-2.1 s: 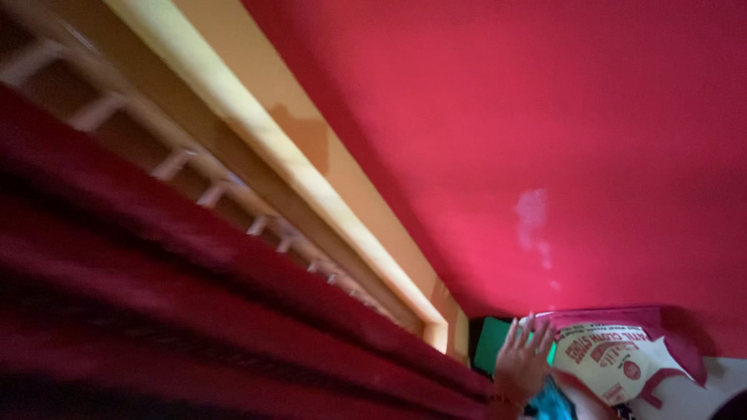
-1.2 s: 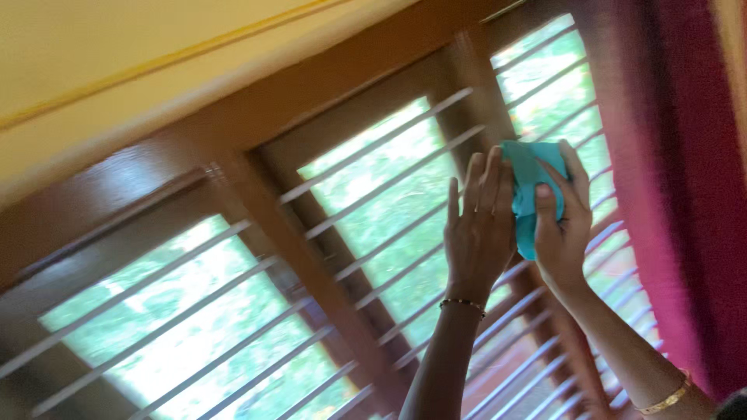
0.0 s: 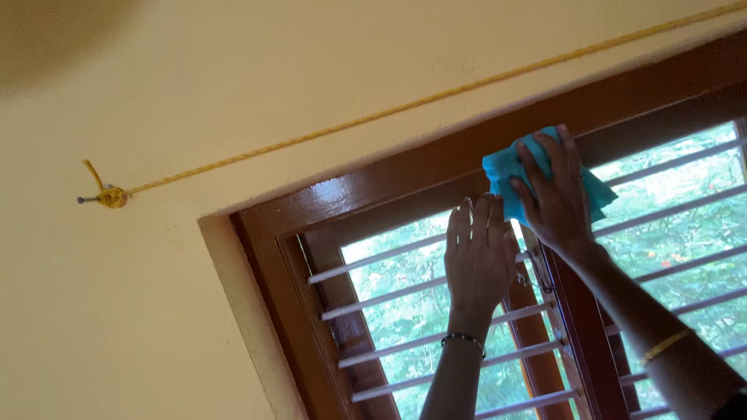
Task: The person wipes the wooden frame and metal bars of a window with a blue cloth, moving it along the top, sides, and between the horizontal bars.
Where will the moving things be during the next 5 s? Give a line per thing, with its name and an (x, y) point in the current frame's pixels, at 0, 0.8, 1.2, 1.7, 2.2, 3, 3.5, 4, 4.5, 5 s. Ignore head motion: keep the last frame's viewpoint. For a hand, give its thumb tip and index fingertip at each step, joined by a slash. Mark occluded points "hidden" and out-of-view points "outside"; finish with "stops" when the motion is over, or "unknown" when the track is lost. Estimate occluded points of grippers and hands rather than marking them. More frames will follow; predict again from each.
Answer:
blue cloth: (539, 173) (543, 154) (564, 123) (350, 221) (337, 277) (467, 166) (539, 190) (532, 211) (420, 237) (356, 251)
left hand: (509, 231)/(493, 200) (496, 256)/(476, 224) (483, 258)/(463, 221) (421, 287)/(395, 262) (431, 319)/(399, 287) (416, 314)/(396, 293) (420, 299)/(402, 283) (448, 279)/(425, 251) (442, 280)/(429, 258) (454, 286)/(437, 275)
right hand: (509, 186)/(518, 152) (515, 133)/(549, 112) (542, 138)/(568, 110) (352, 233)/(324, 202) (326, 305)/(292, 280) (477, 182)/(446, 161) (547, 217)/(539, 193) (537, 209)/(538, 197) (411, 230)/(426, 212) (366, 273)/(343, 262)

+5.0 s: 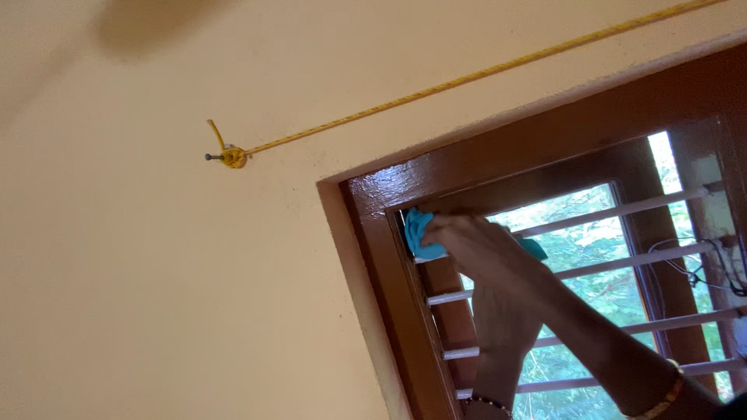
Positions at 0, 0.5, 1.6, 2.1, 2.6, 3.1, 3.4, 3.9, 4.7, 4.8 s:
blue cloth: (430, 236) (461, 222) (518, 207) (646, 210) (492, 238) (457, 251) (468, 254) (602, 210) (524, 296) (567, 272)
left hand: (543, 280)/(520, 267) (544, 278)/(520, 245) (546, 284)/(516, 237) (529, 300)/(508, 262) (499, 292)/(491, 293) (526, 319)/(492, 284) (494, 280)/(459, 244) (609, 240)/(605, 206) (469, 265)/(471, 246) (470, 259)/(469, 247)
right hand: (440, 260)/(415, 247) (475, 237)/(470, 228) (540, 210)/(527, 206) (667, 257)/(658, 226) (528, 251)/(482, 236) (496, 252)/(457, 231) (469, 267)/(463, 247) (634, 244)/(610, 211) (508, 315)/(489, 296) (548, 293)/(528, 280)

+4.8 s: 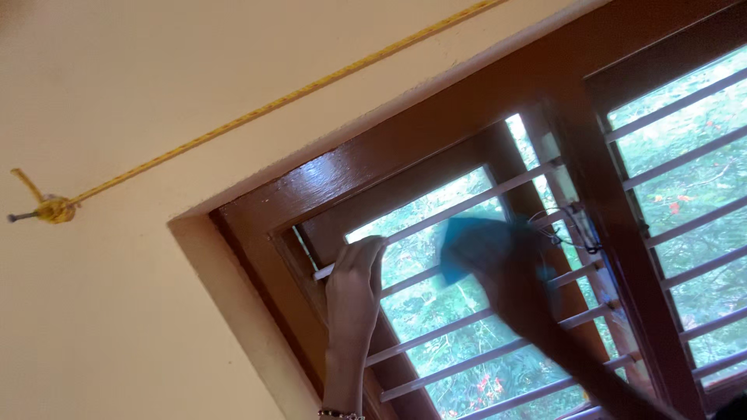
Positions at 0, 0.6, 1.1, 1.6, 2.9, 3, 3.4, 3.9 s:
blue cloth: (479, 247) (461, 248) (411, 320) (533, 243) (531, 226) (527, 218) (535, 279) (371, 336)
left hand: (383, 253)/(382, 239) (374, 236)/(384, 246) (389, 243)/(395, 241) (386, 248)/(393, 237) (407, 254)/(396, 235) (414, 261)/(395, 231) (422, 297)/(411, 262) (446, 283)/(420, 251)
right hand: (464, 271)/(445, 261) (450, 239)/(445, 227) (382, 326)/(375, 319) (515, 245)/(505, 225) (514, 253)/(519, 219) (532, 256)/(516, 224) (532, 309)/(529, 268) (414, 323)/(394, 315)

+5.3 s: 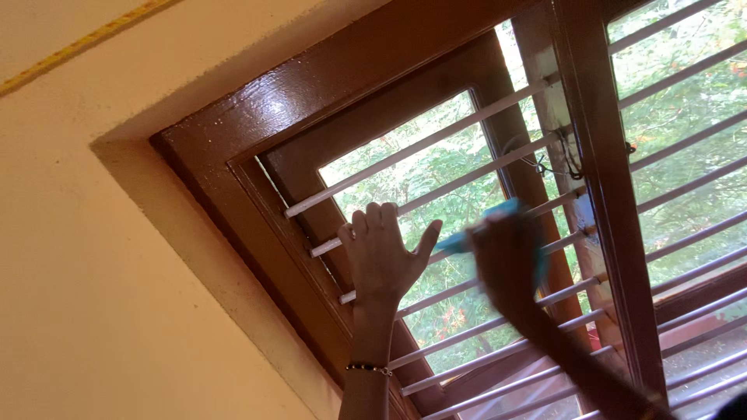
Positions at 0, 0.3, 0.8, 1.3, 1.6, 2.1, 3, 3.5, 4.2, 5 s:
blue cloth: (500, 228) (405, 306) (539, 245) (446, 325) (445, 335) (445, 331) (553, 272) (532, 274) (577, 300) (436, 368)
left hand: (439, 225)/(396, 221) (438, 222)/(395, 208) (433, 270)/(419, 235) (440, 276)/(417, 282) (440, 279)/(415, 286) (444, 276)/(418, 282) (413, 278)/(392, 287) (410, 271)/(384, 289) (452, 293)/(439, 284) (465, 281)/(449, 287)
right hand: (476, 236)/(474, 225) (352, 297)/(376, 267) (544, 275)/(526, 248) (409, 357)/(390, 337) (410, 389)/(386, 372) (399, 377)/(380, 362) (502, 275)/(491, 263) (542, 259)/(528, 246) (585, 295)/(558, 266) (420, 355)/(418, 345)

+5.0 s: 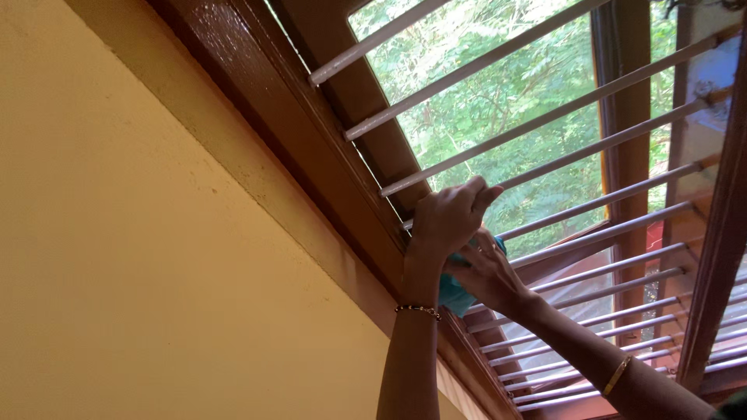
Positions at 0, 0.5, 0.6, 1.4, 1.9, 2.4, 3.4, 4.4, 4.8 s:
blue cloth: (461, 282) (457, 278) (492, 262) (602, 206) (469, 275) (496, 268) (615, 216) (579, 235) (678, 248)
left hand: (497, 190)/(477, 199) (493, 185)/(472, 195) (493, 185)/(472, 196) (490, 186)/(473, 201) (497, 189)/(488, 186) (487, 221)/(493, 200) (506, 223)/(483, 230) (506, 228)/(478, 240) (502, 221)/(479, 235)
right hand: (444, 270)/(442, 260) (461, 252)/(467, 253) (483, 241)/(487, 233) (613, 208)/(615, 180) (455, 284)/(447, 261) (453, 288)/(448, 263) (626, 214)/(621, 201) (586, 231)/(584, 220) (654, 276)/(669, 247)

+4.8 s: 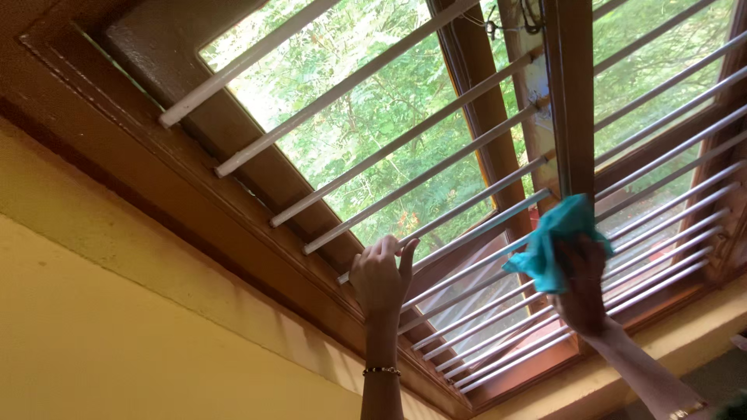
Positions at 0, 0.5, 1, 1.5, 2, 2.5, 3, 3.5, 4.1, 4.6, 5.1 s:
blue cloth: (558, 239) (535, 258) (438, 314) (386, 316) (519, 242) (543, 240) (437, 325) (446, 315) (528, 256) (445, 324) (495, 284)
left hand: (413, 238)/(397, 253) (419, 238)/(397, 255) (434, 251)/(406, 233) (430, 276)/(434, 246) (427, 266)/(403, 289) stops
right hand: (546, 266)/(551, 240) (519, 239)/(520, 237) (399, 318)/(403, 294) (395, 317)/(385, 300) (519, 245)/(513, 232) (513, 258)/(519, 245) (407, 354)/(395, 338) (405, 333)/(397, 319) (526, 269)/(519, 254) (410, 349)/(402, 329) (472, 293)/(459, 288)

